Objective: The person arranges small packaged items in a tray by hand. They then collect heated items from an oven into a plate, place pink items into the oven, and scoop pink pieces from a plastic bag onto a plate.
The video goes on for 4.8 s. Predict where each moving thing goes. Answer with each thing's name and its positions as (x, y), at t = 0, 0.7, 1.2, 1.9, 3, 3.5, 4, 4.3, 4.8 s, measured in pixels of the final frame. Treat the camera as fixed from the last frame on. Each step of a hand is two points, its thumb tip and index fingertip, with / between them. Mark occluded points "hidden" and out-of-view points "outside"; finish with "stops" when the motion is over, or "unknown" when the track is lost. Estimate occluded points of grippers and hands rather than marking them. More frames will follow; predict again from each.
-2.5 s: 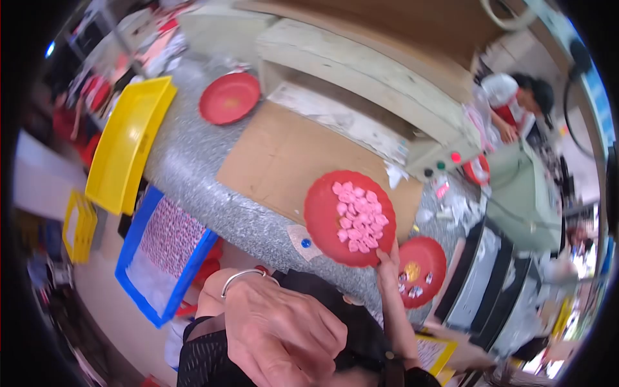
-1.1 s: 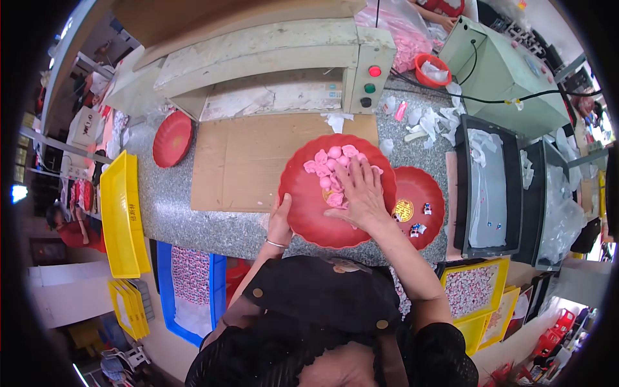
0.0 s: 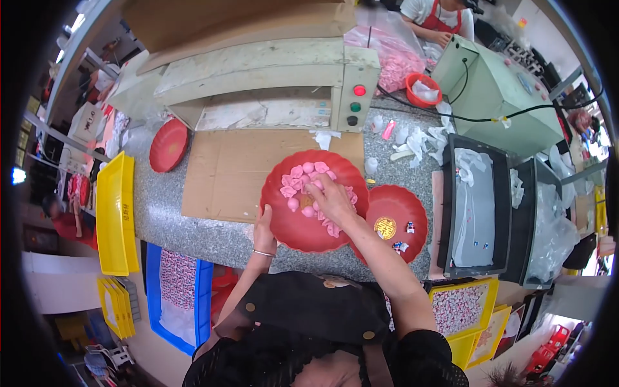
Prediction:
red scalloped plate with gold emblem: (314, 200) (331, 184) (353, 177) (338, 181) (322, 203) (316, 208) (318, 211) (316, 213) (313, 211)
batch of small pink pieces: (311, 192) (329, 170) (353, 178) (347, 181) (337, 204) (317, 190) (337, 220) (336, 218) (333, 215)
single small pink piece: hidden hidden hidden hidden hidden hidden (344, 183) (334, 185) (323, 185)
left hand: (267, 204)/(272, 194) (282, 189)/(285, 177) (299, 176)/(303, 166) (298, 186)/(285, 166) (335, 182)/(341, 176) (346, 221)/(348, 215) (333, 183)/(349, 166) (322, 180)/(338, 169) (309, 182)/(325, 172)
right hand: (309, 188)/(315, 182) (334, 192)/(335, 174) (401, 185)/(408, 170) (391, 188)/(394, 173) (377, 205)/(376, 187) (372, 210)/(372, 190) (373, 217)/(371, 198) (371, 220)/(370, 200) (367, 216)/(368, 197)

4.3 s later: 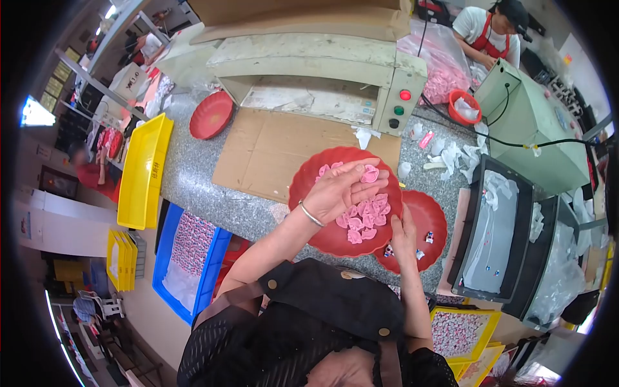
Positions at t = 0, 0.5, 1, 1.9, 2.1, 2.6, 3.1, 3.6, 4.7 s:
red scalloped plate with gold emblem: (345, 201) (343, 199) (338, 188) (320, 101) (319, 112) (320, 153) (411, 194) (449, 210) (440, 199)
batch of small pink pieces: (362, 213) (359, 209) (346, 189) (329, 96) (340, 96) (340, 96) (340, 96) (340, 96) hidden
left hand: (360, 166)/(376, 161) (347, 166)/(364, 161) (302, 195)/(299, 170) (299, 108)/(289, 108) (295, 113)/(287, 114) (295, 179)/(284, 167) (379, 179)/(385, 163) (453, 78)/(453, 73) (456, 99)/(456, 97)
right hand: (396, 218)/(398, 199) (393, 213)/(397, 196) (383, 200)/(389, 183) (363, 103)/(363, 102) (358, 109)/(355, 114) (350, 170)/(347, 170) (428, 234)/(430, 221) (459, 252)/(469, 241) (455, 238)/(462, 231)

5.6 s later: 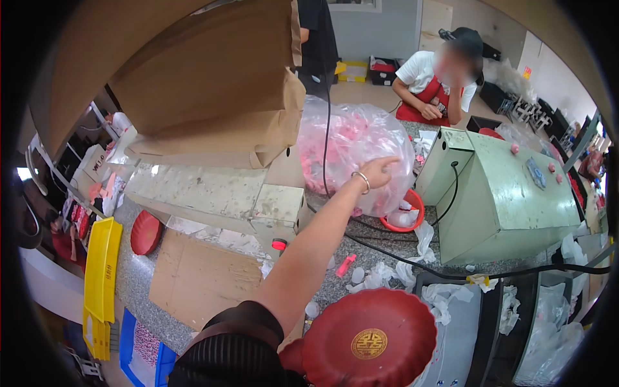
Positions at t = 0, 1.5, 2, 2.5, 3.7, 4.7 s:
red scalloped plate with gold emblem: (369, 340) (369, 167) (397, 138) (404, 135) (379, 137) (392, 141)
clear plastic bag of pink pieces: (356, 155) (343, 170) (347, 171) (352, 174) (354, 176) (357, 175)
left hand: (387, 179)/(394, 161) (353, 208)/(359, 182) (357, 212)/(360, 205) (367, 186)/(358, 173) (371, 185)/(373, 173) (369, 189)/(355, 183)
right hand: (379, 383)/(396, 368) (386, 189)/(402, 163) (409, 168)/(430, 147) (419, 168)/(439, 146) (400, 158)/(404, 132) (405, 167)/(416, 143)

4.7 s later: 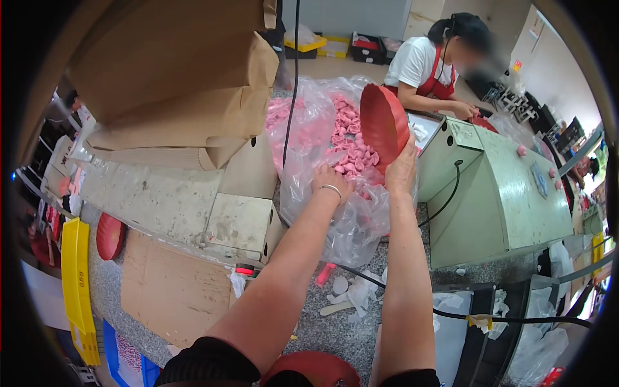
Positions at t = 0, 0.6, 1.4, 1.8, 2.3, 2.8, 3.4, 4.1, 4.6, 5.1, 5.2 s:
heap of small pink pieces: (354, 155) (354, 155) (354, 155) (354, 155) (354, 155) (354, 155) (379, 154) (380, 153) (383, 150) (374, 151) (373, 152)
left hand: (354, 184)/(337, 175) (353, 184)/(335, 174) (355, 183)/(335, 180) (354, 162)/(339, 163) (329, 141)/(327, 139) (320, 137)/(316, 140) (375, 126)/(374, 121) (360, 134)/(350, 131) (356, 121)/(349, 117) (346, 121)/(340, 117) (348, 119)/(343, 115)
right hand: (398, 160)/(414, 133) (399, 165)/(419, 139) (397, 162)/(411, 135) (400, 161)/(413, 136) (388, 163)/(410, 142) (387, 165)/(409, 142) (389, 164)/(415, 146) (388, 164)/(415, 147) (388, 166)/(417, 150) (383, 167)/(410, 149) (381, 168)/(408, 150)

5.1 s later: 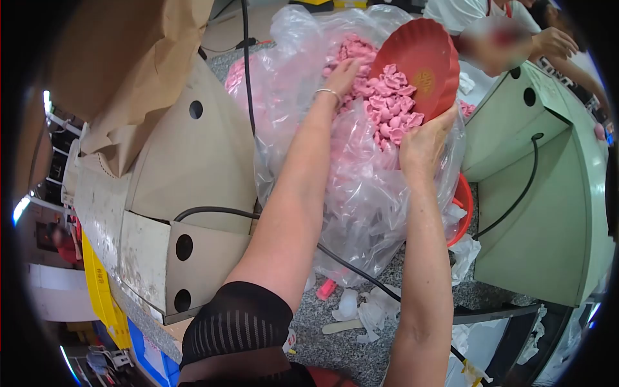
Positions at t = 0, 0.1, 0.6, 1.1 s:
left hand: (360, 64)/(352, 61) (361, 61)/(355, 58) (353, 68)/(350, 77) (413, 96)/(405, 90)
right hand: (417, 130)/(458, 103) (413, 131)/(454, 105) (411, 125)/(446, 98) (422, 130)/(448, 107)

